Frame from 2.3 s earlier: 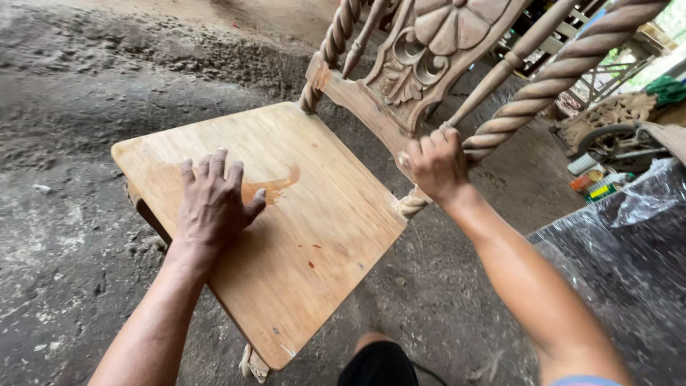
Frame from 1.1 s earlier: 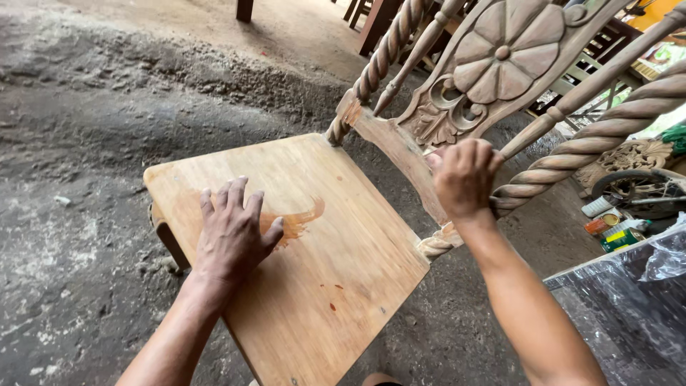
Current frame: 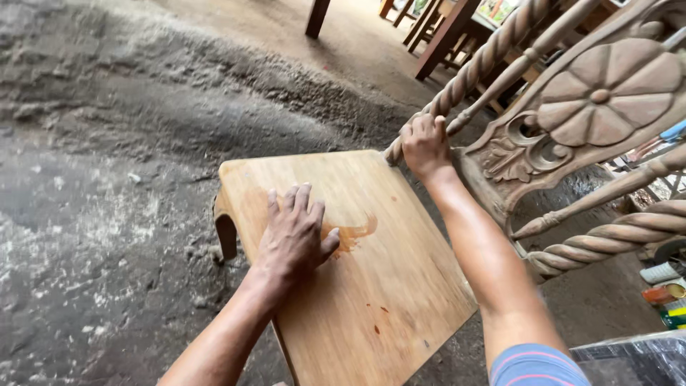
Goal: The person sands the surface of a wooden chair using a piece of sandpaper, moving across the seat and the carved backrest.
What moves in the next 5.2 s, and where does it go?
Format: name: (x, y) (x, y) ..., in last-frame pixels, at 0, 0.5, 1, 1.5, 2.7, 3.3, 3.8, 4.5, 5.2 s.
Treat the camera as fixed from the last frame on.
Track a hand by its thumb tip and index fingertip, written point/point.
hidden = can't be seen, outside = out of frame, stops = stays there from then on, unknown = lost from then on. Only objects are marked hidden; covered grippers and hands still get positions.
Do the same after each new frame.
carved wooden chair: (370, 225) (365, 224) (359, 234) (358, 223) (388, 228) (436, 204) (439, 180) (439, 172) (436, 170)
piece of pink sandpaper: hidden (403, 154) (483, 367) outside (514, 331) (542, 283) (527, 279) (492, 251) hidden
left hand: (335, 234)/(315, 204) (333, 228)/(313, 199) (312, 216)/(295, 196) (279, 160)/(254, 149) (350, 370)/(332, 300) (357, 249)/(374, 204) (409, 184)/(368, 156) (411, 166)/(366, 140) (408, 164)/(364, 136)
right hand: (409, 135)/(411, 130) (396, 153)/(411, 154) (485, 369)/(481, 365) outside/(383, 384) (516, 334)/(510, 323) (523, 276)/(535, 259) (504, 263)/(518, 255) (485, 253)/(499, 250) (454, 240)/(438, 243)

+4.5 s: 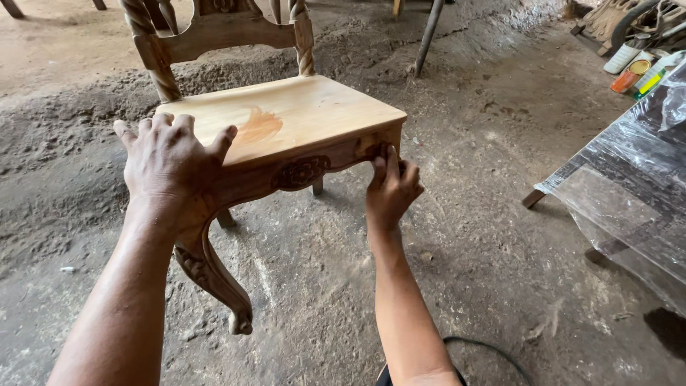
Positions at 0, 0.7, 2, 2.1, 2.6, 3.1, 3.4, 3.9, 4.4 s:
carved wooden chair: (273, 112) (274, 110) (256, 107) (253, 106) (260, 114) (234, 45) (232, 41) (220, 34) (231, 21)
piece of pink sandpaper: (386, 152) hidden (361, 160) (346, 162) (275, 176) (361, 82) hidden hidden hidden
left hand: (230, 126)/(182, 123) (230, 124)/(183, 119) (211, 110)/(182, 116) (205, 105)/(176, 114) (206, 115)/(177, 116) (184, 91)/(153, 118) (174, 91)/(140, 115) (194, 134)/(160, 147) (197, 131)/(178, 154)
right hand: (381, 157)/(391, 148) (343, 163)/(336, 173) (348, 157)/(345, 137) (290, 173)/(287, 155) (284, 158)/(259, 159) (358, 91)/(351, 68) (349, 70)/(343, 62) (360, 95)/(358, 96) outside

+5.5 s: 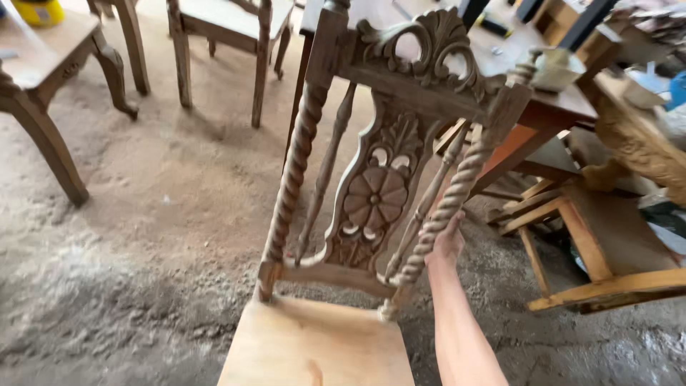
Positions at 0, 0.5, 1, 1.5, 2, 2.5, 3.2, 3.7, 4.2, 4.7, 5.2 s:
carved wooden chair: (338, 279) (337, 261) (372, 331) (396, 355) (356, 378) (351, 375) (348, 371) (350, 372) (346, 374) (351, 371) (350, 379)
piece of pink sandpaper: hidden hidden (444, 378) outside outside outside hidden hidden hidden hidden hidden
left hand: (241, 365)/(229, 369) (228, 342)/(224, 353) (199, 379)/(163, 373) outside outside outside outside outside outside outside outside
right hand: (463, 213)/(439, 220) (431, 186)/(425, 194) outside outside outside outside outside outside outside outside outside

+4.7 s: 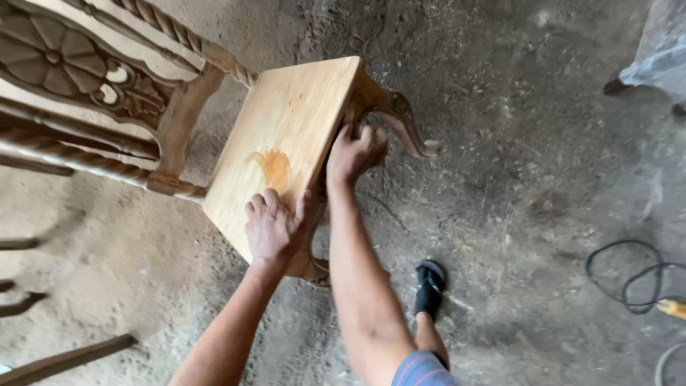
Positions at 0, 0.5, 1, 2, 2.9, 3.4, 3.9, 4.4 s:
piece of pink sandpaper: hidden hidden (338, 166) hidden (367, 103) (328, 173) (357, 115) (356, 115)
right hand: (347, 126)/(351, 139) (345, 130)/(345, 142) (334, 148)/(340, 165) (341, 137)/(342, 151) (360, 98)/(365, 129) (326, 156)/(332, 178) (348, 115)/(351, 134) (342, 136)/(345, 155)

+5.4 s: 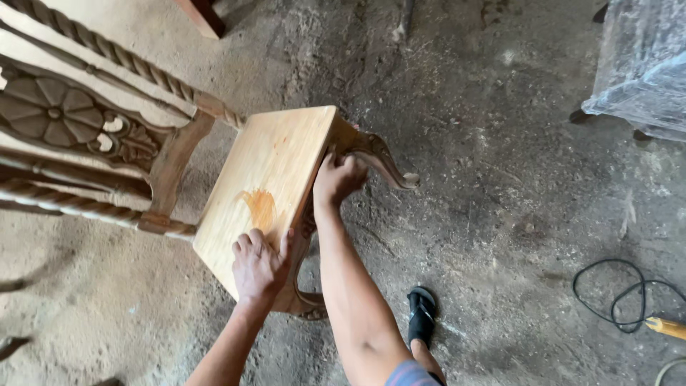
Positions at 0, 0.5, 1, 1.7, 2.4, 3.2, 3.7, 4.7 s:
carved wooden chair: (252, 182) (252, 176) (246, 179) (247, 185) (229, 188) (251, 199) (241, 205) (244, 208)
piece of pink sandpaper: (336, 155) (326, 175) (316, 195) (322, 158) (330, 109) (323, 90) (311, 167) (281, 236)
left hand: (290, 235)/(262, 247) (292, 231)/(263, 240) (290, 232)/(260, 242) (290, 236)/(263, 247) (288, 230)/(263, 239) (260, 302)/(268, 297) (264, 305)/(283, 292) (273, 305)/(286, 293)
right hand: (327, 154)/(334, 168) (336, 139)/(336, 156) (316, 181)/(322, 200) (338, 155)/(339, 170) (318, 114)/(320, 95) (320, 100)/(306, 102) (309, 186)/(288, 205) (297, 260)/(269, 279)

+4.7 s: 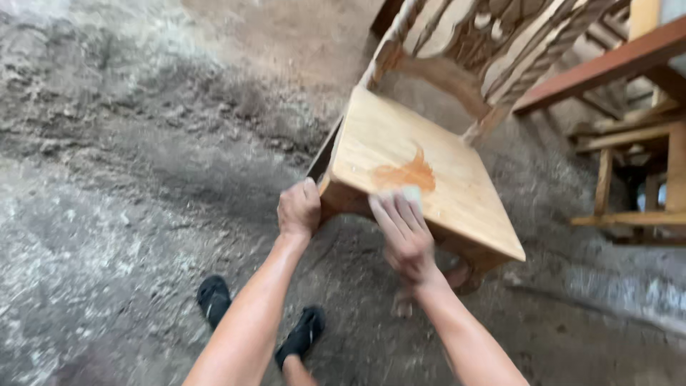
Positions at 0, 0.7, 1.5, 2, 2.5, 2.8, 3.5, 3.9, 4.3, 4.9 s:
carved wooden chair: (418, 155) (414, 152) (472, 198) (448, 189) (454, 196) (456, 169) (459, 159) (470, 148) (458, 156) (459, 149)
piece of pink sandpaper: (399, 198) (522, 278) (419, 330) (373, 315) (398, 320) (483, 279) (493, 247) (508, 236) (518, 248) (505, 266)
left hand: (308, 177)/(312, 189) (294, 175)/(294, 182) (438, 233)/(446, 215) (421, 216)/(418, 196) (433, 226)/(426, 202) (424, 226)/(415, 194) (446, 242)/(440, 203) (448, 244)/(440, 203) (443, 239)/(439, 204) (443, 238)/(440, 200)
right hand: (392, 225)/(376, 195) (474, 245)/(488, 235) (400, 376)/(403, 371) (358, 310)/(375, 317) (401, 318)/(400, 315) (493, 300)/(495, 279) (512, 241)/(524, 232) (527, 238)/(537, 234) (533, 246)/(538, 245) (527, 270)/(519, 258)

